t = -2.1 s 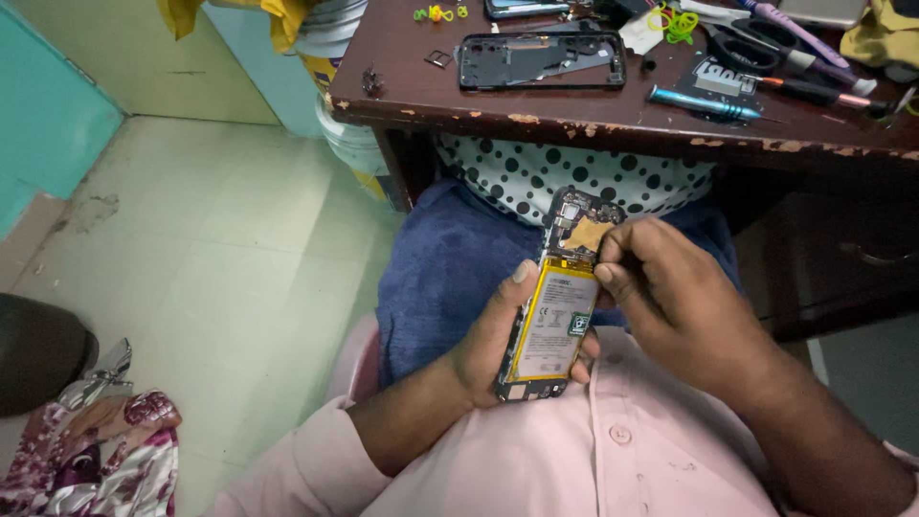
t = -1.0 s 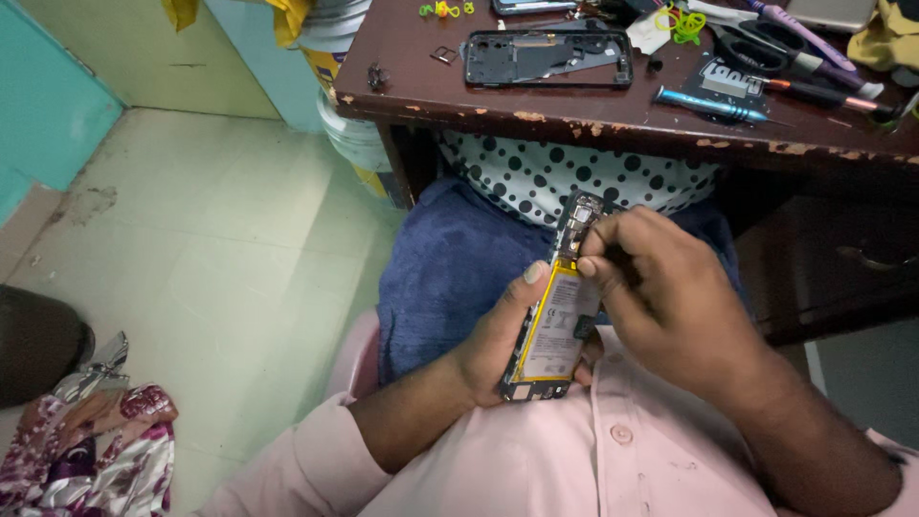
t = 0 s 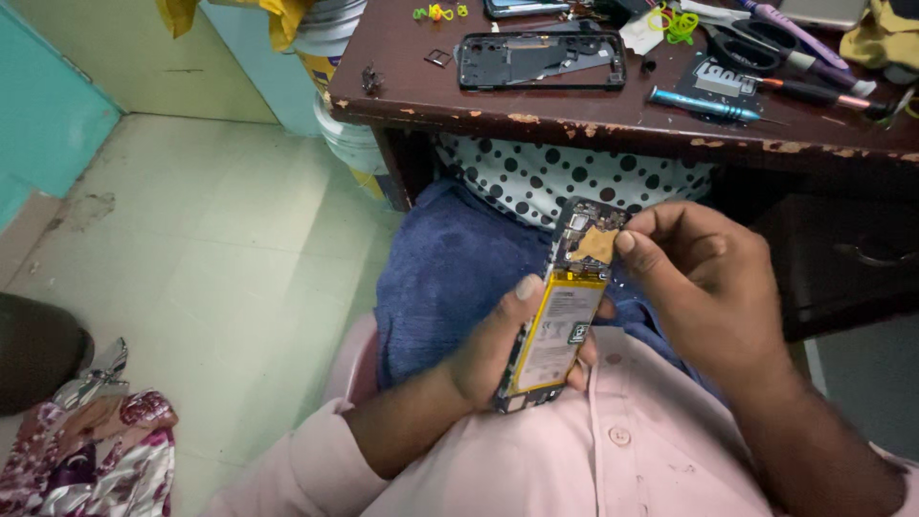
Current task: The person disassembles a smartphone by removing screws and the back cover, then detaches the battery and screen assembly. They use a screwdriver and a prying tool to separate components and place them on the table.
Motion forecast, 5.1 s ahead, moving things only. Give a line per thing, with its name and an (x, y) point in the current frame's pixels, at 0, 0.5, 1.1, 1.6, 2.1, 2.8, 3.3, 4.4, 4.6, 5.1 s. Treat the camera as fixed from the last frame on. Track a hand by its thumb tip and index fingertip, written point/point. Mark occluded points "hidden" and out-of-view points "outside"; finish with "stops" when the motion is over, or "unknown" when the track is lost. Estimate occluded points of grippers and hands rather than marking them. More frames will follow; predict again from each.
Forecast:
opened smartphone chassis with screen: (561, 306) (569, 313) (577, 321) (604, 305) (561, 304) (533, 305) (543, 314) (545, 315) (541, 313) (535, 311)
phone motherboard with copper patch: (592, 240) (603, 244) hidden hidden (593, 238) (571, 241) (586, 254) (598, 258) (591, 257) (586, 52)
white phone battery with yellow edges: (556, 332) (559, 339) hidden hidden (550, 333) (520, 329) (528, 340) (537, 335) (535, 330) (528, 326)
left hand: (520, 273)/(604, 302) (545, 302)/(607, 276) (569, 341)/(610, 265) (605, 368)/(603, 256) (526, 287)/(596, 277) (478, 248)/(588, 287) (488, 259)/(596, 308) (520, 254)/(599, 308) (513, 251)/(596, 293) (503, 245)/(592, 283)
right hand: (625, 241)/(618, 242) (632, 237)/(623, 235) (650, 240)/(640, 244) (654, 242)/(644, 253) (644, 245)/(639, 219) (631, 252)/(626, 251) (623, 268)/(612, 265) (654, 288)/(643, 249) (640, 290)/(648, 268) (614, 55)/(606, 46)

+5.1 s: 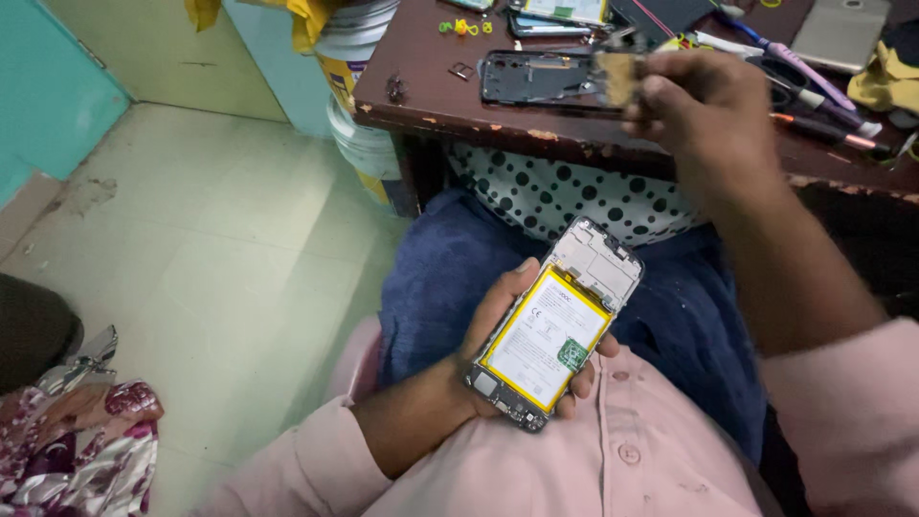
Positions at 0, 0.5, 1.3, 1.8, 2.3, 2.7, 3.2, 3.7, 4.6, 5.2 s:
opened smartphone chassis with screen: (554, 325) (549, 322) (553, 316) (546, 313) (559, 330) (563, 346) (564, 345) (565, 348) (559, 349) (587, 313)
phone motherboard with copper patch: (617, 78) (538, 80) stops
white phone battery with yellow edges: (546, 339) (540, 337) (539, 334) (536, 330) (544, 342) (550, 354) (554, 350) (557, 352) (554, 350) (604, 312)
left hand: (525, 257)/(612, 300) (519, 256)/(608, 297) (514, 253)/(601, 306) (507, 251)/(593, 291) (540, 266)/(608, 290) (555, 276)/(617, 310) (553, 272)/(616, 312) (562, 276)/(621, 319) (565, 279)/(617, 314) (562, 294)/(590, 264)
right hand: (646, 83)/(639, 73) (605, 62)/(611, 48) (738, 125)/(749, 118) (711, 110)/(725, 93) (589, 383)/(559, 339) (589, 391)/(575, 359) (599, 409)/(584, 379) (609, 404)/(583, 366) (601, 414)/(589, 381) (623, 330)/(622, 321)

